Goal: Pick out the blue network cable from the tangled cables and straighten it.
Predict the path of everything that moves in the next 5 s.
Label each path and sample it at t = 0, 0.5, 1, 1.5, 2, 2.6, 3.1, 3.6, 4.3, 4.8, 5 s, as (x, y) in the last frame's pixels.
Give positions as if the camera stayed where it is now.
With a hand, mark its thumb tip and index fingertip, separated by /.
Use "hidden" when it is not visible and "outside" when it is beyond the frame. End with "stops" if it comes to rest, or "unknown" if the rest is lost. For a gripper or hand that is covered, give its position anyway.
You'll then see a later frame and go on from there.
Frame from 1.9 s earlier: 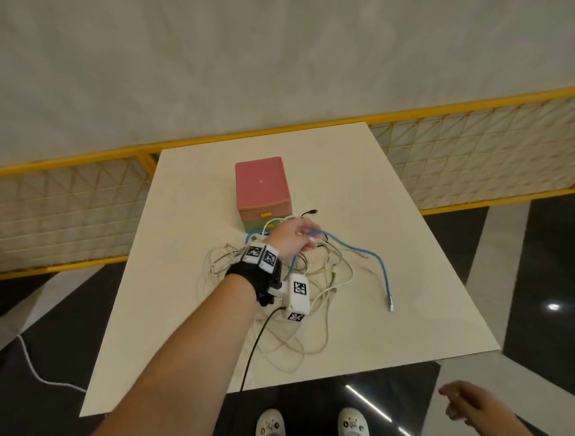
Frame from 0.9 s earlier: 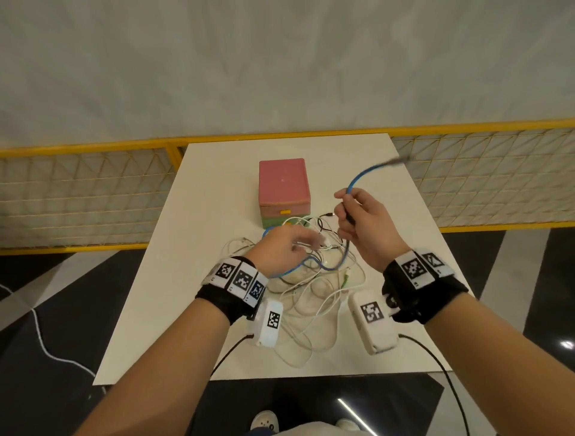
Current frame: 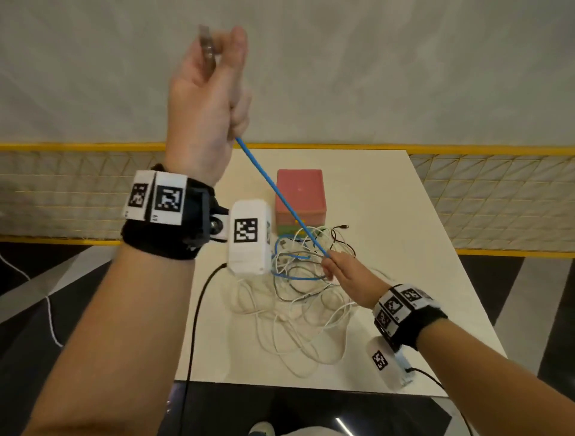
blue network cable: (314, 243) (319, 230) (302, 203) (292, 181) (320, 264) (289, 309) (316, 308) (415, 298) (294, 362) (310, 312) (295, 316)
left hand: (239, 44)/(242, 64) (313, 204)/(307, 219) (257, 157)/(258, 134) (267, 148)/(268, 162) (285, 177)/(276, 193) (304, 142)/(339, 171) (209, 121)/(226, 185) (328, 187)/(343, 199) (300, 227)/(311, 256) (287, 200)/(322, 225) (280, 206)/(306, 227)
right hand: (321, 254)/(328, 273) (313, 205)/(315, 217) (316, 219)/(332, 240) (317, 205)/(321, 226) (313, 175)/(309, 189) (288, 228)/(282, 228) (322, 295)/(326, 312) (335, 201)/(333, 226) (317, 331)/(327, 325) (308, 314)/(310, 330) (353, 308)/(343, 306)

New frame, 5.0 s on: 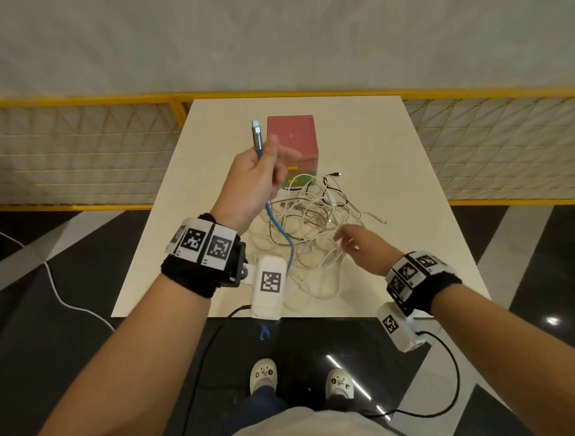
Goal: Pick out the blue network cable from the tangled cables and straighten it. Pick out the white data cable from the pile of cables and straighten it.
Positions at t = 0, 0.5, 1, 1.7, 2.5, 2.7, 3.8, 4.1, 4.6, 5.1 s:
blue network cable: (290, 245) (286, 259) (287, 257) (300, 247) (265, 224) (236, 230) (229, 212) (237, 216) (206, 205) (245, 232)
white USB data cable: hidden (334, 268) (346, 264) (321, 220) (302, 181) (307, 186) (277, 105) (302, 152) (282, 128) (301, 178)
left hand: (271, 136)/(298, 159) (305, 167)/(319, 191) (301, 179)/(319, 200) (309, 146)/(323, 169) (202, 24)/(242, 79) (293, 115)/(314, 120) (248, 76)/(256, 89) (278, 99)/(278, 128) (211, 53)/(219, 94) (254, 66)/(257, 110)
right hand: (345, 245)/(336, 244) (338, 257)/(344, 264) (359, 219)/(358, 231) (316, 212)/(316, 235) (324, 194)/(325, 214) (306, 173)/(303, 189) (314, 128)/(316, 149) (290, 106)/(294, 129) (329, 172)/(324, 176) (320, 220)/(310, 230)

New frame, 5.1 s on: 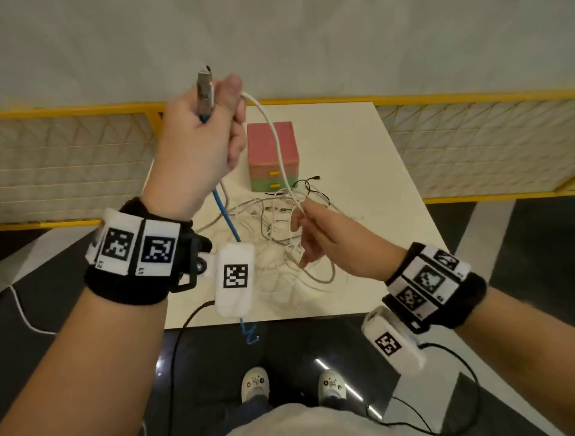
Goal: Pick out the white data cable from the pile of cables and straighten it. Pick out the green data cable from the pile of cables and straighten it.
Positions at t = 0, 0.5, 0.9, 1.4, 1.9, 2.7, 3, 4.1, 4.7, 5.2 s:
blue network cable: (234, 234) (219, 282) (259, 295) (315, 285) (282, 258) (243, 262) (255, 253) (278, 235) (283, 221) (240, 184)
white USB data cable: (286, 180) (278, 272) (262, 276) (297, 295) (282, 264) (246, 266) (258, 255) (281, 239) (285, 226) (241, 182)
pale data cable with green plug: hidden hidden hidden hidden hidden (330, 239) (327, 237) (331, 205) (307, 206) (304, 172)
left hand: (236, 74)/(241, 115) (285, 175)/(287, 203) (296, 180)/(320, 223) (271, 130)/(289, 178) (247, 105)/(254, 146) (247, 167)/(240, 191) (269, 171)/(260, 191) (280, 152)/(289, 163) (287, 126)/(297, 145) (226, 55)/(230, 46)
right hand: (305, 220)/(296, 230) (275, 311)/(261, 300) (290, 259)/(283, 250) (286, 213)/(279, 236) (285, 263)/(292, 278) (342, 234)/(340, 241) (333, 235)/(338, 242) (337, 155)/(333, 151) (301, 181)/(294, 190) (325, 187)/(332, 204)

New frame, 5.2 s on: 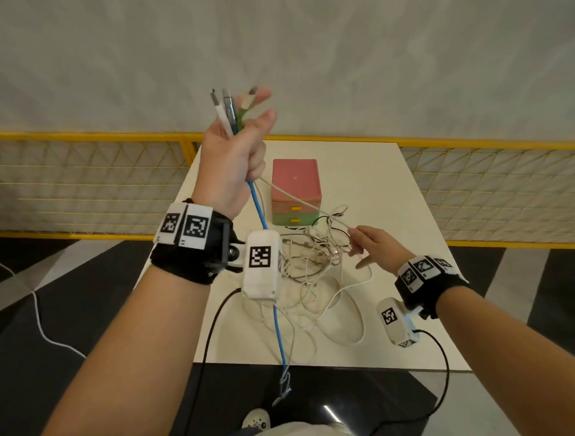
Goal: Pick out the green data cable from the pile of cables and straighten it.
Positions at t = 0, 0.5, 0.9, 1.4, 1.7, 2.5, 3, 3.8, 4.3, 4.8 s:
blue network cable: (265, 227) (273, 250) (251, 228) (275, 254) (263, 249) (263, 254) (250, 248) (260, 279) (320, 322) (340, 337)
white USB data cable: (267, 225) (277, 250) (254, 229) (278, 254) (267, 247) (266, 255) (254, 252) (263, 275) (315, 327) (328, 344)
pale data cable with green plug: (328, 216) (340, 206) (342, 177) (350, 200) (352, 199) (344, 192) (331, 155) (319, 336) (320, 362) (332, 352)
left hand: (265, 110)/(269, 103) (327, 170)/(332, 182) (257, 100)/(265, 120) (325, 162)/(328, 146) (323, 173)/(322, 195) (309, 158)/(316, 170) (267, 129)/(276, 145) (293, 169)/(301, 162) (355, 200)/(359, 203) (348, 221)/(355, 165)
right hand: (348, 229)/(353, 246) (334, 163)/(338, 172) (360, 195)/(359, 214) (329, 167)/(332, 174) (331, 172)/(335, 165) (335, 164)/(332, 168) (352, 176)/(342, 187) (327, 302)/(302, 260) (319, 264)/(305, 271) (324, 255)/(308, 272)

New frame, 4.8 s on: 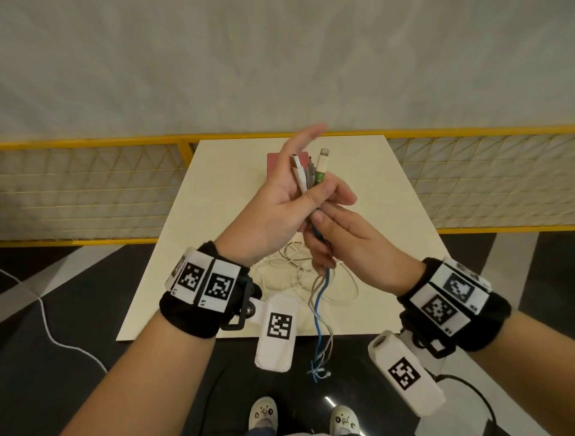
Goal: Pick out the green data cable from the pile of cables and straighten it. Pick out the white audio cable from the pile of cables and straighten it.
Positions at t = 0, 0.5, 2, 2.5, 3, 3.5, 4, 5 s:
blue network cable: (326, 277) (335, 268) (283, 256) (254, 257) (265, 249) (265, 244) (270, 271) (277, 198)
white USB data cable: (317, 283) (329, 275) (282, 254) (258, 253) (270, 249) (269, 245) (279, 284) (281, 198)
pale data cable with green plug: (321, 289) (325, 286) (287, 262) (268, 265) (274, 254) (272, 251) (279, 291) (281, 201)
white audio cable: hidden hidden hidden (328, 258) (330, 248) (326, 206) (319, 207) (299, 196)
left hand: (328, 180)/(331, 134) (325, 179)/(334, 179) (253, 142)/(258, 190) (266, 164)/(252, 197) (283, 171)/(267, 196) (279, 164)/(270, 191) (296, 155)/(310, 173) (263, 102)/(282, 114)
right hand: (311, 212)/(298, 230) (324, 206)/(305, 224) (281, 260)/(285, 273) (352, 257)/(345, 261) (345, 241)/(344, 243) (335, 190)/(338, 188) (318, 178)/(317, 176) (299, 199)/(307, 217)

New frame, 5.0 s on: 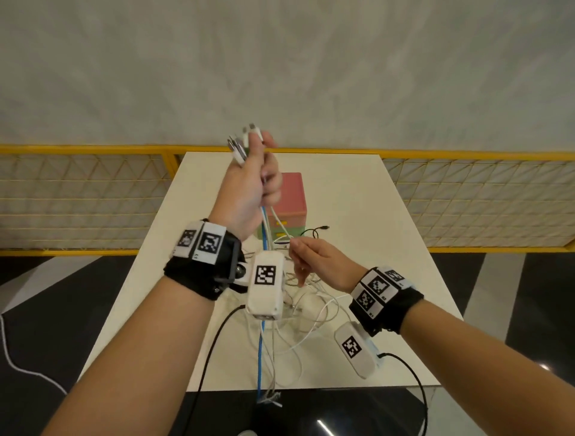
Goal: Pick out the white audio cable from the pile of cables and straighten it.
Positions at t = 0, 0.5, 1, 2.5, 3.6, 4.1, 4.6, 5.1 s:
blue network cable: (266, 245) (233, 225) (236, 334) (225, 254) (236, 268) (284, 301) (343, 366) (342, 349)
white USB data cable: (270, 245) (239, 225) (249, 338) (230, 249) (245, 263) (290, 306) (336, 374) (334, 360)
pale data cable with green plug: (271, 248) (241, 227) (249, 345) (232, 252) (247, 266) (296, 317) (340, 379) (337, 368)
white audio cable: (292, 238) (297, 225) (304, 203) (301, 177) (315, 187) (312, 344) (359, 389) (359, 374)
left hand: (253, 133)/(276, 148) (191, 78)/(220, 128) (294, 187)/(296, 213) (242, 103)/(252, 136) (281, 161)/(284, 144) (324, 163)/(346, 232) (318, 176)/(322, 229) (319, 170)/(345, 184)
right hand: (291, 240)/(300, 261) (307, 231)/(308, 246) (305, 161)/(299, 170) (321, 203)/(323, 222) (330, 191)/(327, 204) (308, 251)/(289, 260) (313, 270)/(303, 297) (323, 259)/(314, 288)

